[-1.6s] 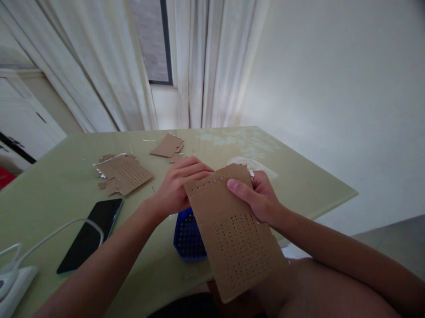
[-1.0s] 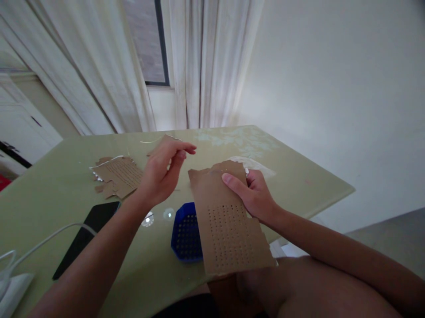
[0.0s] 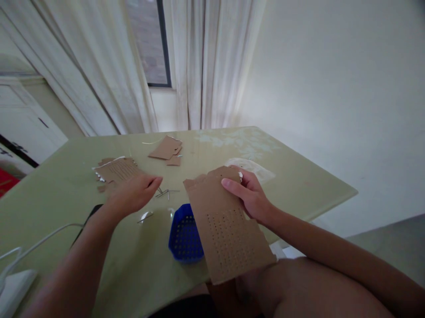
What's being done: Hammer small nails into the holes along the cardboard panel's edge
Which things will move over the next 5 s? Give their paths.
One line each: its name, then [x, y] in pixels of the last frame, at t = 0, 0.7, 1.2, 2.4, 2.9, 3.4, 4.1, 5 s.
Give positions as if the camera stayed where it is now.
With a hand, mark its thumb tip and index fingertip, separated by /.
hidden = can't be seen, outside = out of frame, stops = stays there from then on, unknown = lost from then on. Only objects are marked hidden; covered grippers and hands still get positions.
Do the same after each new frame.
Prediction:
perforated cardboard panel: [226, 224] [206, 227] [200, 246] [204, 246] [207, 249] stops
small steel nail: hidden hidden hidden hidden [150, 197] [172, 196] [181, 206] [182, 207]
left hand: [162, 177]/[153, 193] [155, 191]/[148, 204] [170, 183]/[182, 191] [150, 204]/[147, 205] [147, 199]/[148, 204] [170, 196]/[168, 192] [180, 208]/[181, 206] [181, 208]/[183, 208]
right hand: [221, 179]/[220, 181] [210, 184]/[212, 190] [203, 203]/[212, 202] [204, 199]/[212, 196] [203, 208]/[210, 199] [205, 210]/[210, 200] [204, 209]/[210, 200] [217, 192]/[219, 191]

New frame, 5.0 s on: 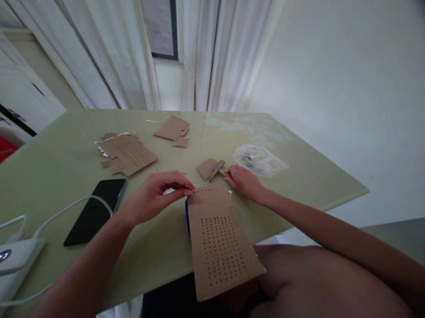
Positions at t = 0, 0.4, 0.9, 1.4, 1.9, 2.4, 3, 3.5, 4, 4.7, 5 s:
perforated cardboard panel: [218, 239] [218, 239] [218, 239] [218, 239] [219, 233] [220, 234] [220, 235] [220, 233] [232, 228] [228, 231] [225, 234]
wooden-handled hammer: [226, 175] [238, 158] [213, 180] [215, 178] [215, 179] [212, 183] [208, 186] [230, 172] [236, 178] stops
small blue plastic basket: [188, 220] [188, 220] [188, 220] [188, 220] [188, 220] [188, 220] [188, 220] [188, 220] [201, 217] [199, 214] [199, 214]
left hand: [191, 192]/[193, 192] [193, 192]/[196, 194] [191, 191]/[196, 193] [193, 192]/[196, 194] [192, 195]/[196, 188] [195, 208]/[204, 187] [196, 208]/[205, 190] [185, 234]/[200, 175] [199, 237]/[209, 184] [147, 178]/[160, 169] [150, 177]/[160, 173]
right hand: [225, 179]/[226, 178] [235, 157]/[236, 167] [211, 184]/[216, 190] [213, 183]/[219, 189] [215, 183]/[219, 188] [211, 186]/[216, 190] [209, 189]/[213, 193] [219, 173]/[225, 179] [215, 187]/[226, 179] [217, 184]/[228, 183] [217, 186]/[228, 184]

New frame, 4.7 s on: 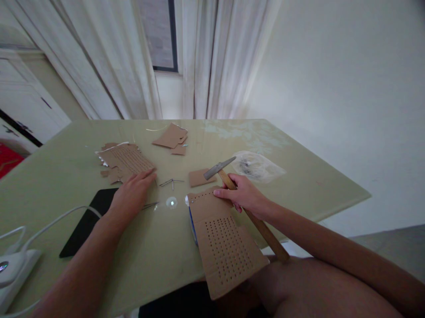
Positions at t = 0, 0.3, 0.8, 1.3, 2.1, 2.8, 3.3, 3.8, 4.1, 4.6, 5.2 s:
wooden-handled hammer: [231, 185] [230, 186] [230, 186] [229, 187] [228, 187] [228, 187] [227, 186] [217, 186] [217, 185] [216, 187] [215, 190]
small steel nail: [158, 184] [159, 185] [161, 186] [188, 192] [193, 194] [194, 194] [195, 196] [194, 199] [194, 198] [193, 199] hidden
left hand: [145, 186]/[159, 176] [148, 184]/[158, 181] [157, 187]/[157, 192] [187, 192]/[187, 192] [192, 195]/[195, 195] [193, 196]/[196, 196] [194, 198]/[198, 199] [194, 198]/[198, 201] [194, 199]/[199, 202] [194, 199]/[198, 202] [198, 209]/[201, 198]
right hand: [213, 191]/[224, 190] [212, 193]/[224, 191] [213, 194]/[224, 191] [210, 195]/[224, 191] [209, 196]/[223, 192] [209, 196]/[223, 192] [214, 188]/[224, 192] [214, 191]/[226, 196] [210, 190]/[222, 197] [209, 193]/[218, 199] [212, 195]/[222, 203]

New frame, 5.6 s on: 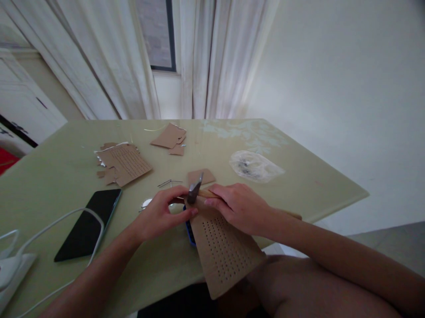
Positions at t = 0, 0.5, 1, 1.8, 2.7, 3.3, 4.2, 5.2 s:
perforated cardboard panel: [222, 240] [220, 244] [220, 244] [222, 245] [206, 256] [204, 258] [203, 258] [209, 255]
wooden-handled hammer: [211, 195] [222, 182] [229, 186] [228, 187] [229, 187] [227, 187] [210, 186] [221, 182]
small steel nail: hidden hidden hidden [160, 183] [186, 193] [191, 200] [191, 203] [195, 202]
left hand: [197, 210]/[200, 200] [195, 209]/[198, 196] [160, 184]/[162, 186] [160, 183]/[162, 186] [182, 185]/[183, 189] [189, 197]/[192, 202] [189, 199]/[193, 205] [193, 207]/[197, 198]
right hand: [208, 197]/[217, 204] [214, 185]/[223, 193] [214, 192]/[225, 192] [213, 193]/[222, 193] [211, 195]/[222, 190] [210, 196]/[220, 193] [206, 191]/[219, 198] [212, 187]/[224, 195]

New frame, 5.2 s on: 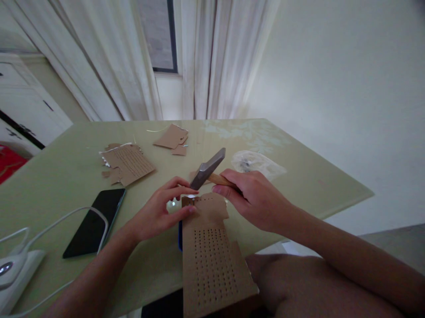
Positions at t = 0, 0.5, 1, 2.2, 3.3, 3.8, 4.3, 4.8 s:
perforated cardboard panel: [212, 253] [213, 252] [217, 252] [225, 245] [215, 250] [212, 256] stops
wooden-handled hammer: [222, 181] [215, 189] [212, 197] [233, 187] [229, 190] [225, 193] stops
small blue plastic basket: [181, 235] [181, 235] [181, 235] [196, 229] [227, 229] stops
small steel nail: hidden hidden hidden hidden hidden [166, 183] [174, 177] [196, 200]
left hand: [195, 206]/[200, 197] [197, 213]/[198, 204] [196, 212]/[198, 204] [199, 245]/[203, 194] [163, 181]/[165, 177] [165, 182]/[165, 186] [173, 179]/[176, 176] [195, 200]/[193, 201]
right hand: [214, 185]/[226, 194] [207, 195]/[214, 198] [209, 201]/[217, 205] [214, 191]/[224, 191] [210, 199]/[222, 194] [206, 204]/[217, 197] [208, 202]/[218, 197] [208, 198]/[219, 198]

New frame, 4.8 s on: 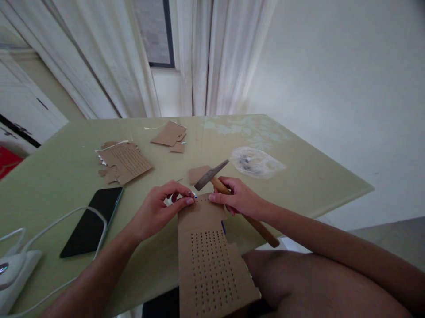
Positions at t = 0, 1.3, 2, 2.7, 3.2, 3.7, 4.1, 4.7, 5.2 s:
wooden-handled hammer: [224, 190] [222, 189] [215, 184] [222, 183] [215, 190] [214, 190] [222, 182] [226, 178] [224, 177]
left hand: [193, 198]/[191, 199] [193, 201]/[195, 202] [192, 201]/[194, 204] [196, 208]/[198, 201] [197, 211]/[197, 203] [196, 210]/[196, 201] [194, 202]/[194, 195] [176, 180]/[176, 178] [174, 176]/[174, 176]
right hand: [207, 196]/[218, 195] [208, 194]/[217, 196] [209, 191]/[221, 199] [214, 189]/[223, 196] [209, 196]/[218, 200] [208, 197]/[215, 201] [214, 185]/[224, 193] [216, 182]/[228, 192] [215, 181]/[227, 189]

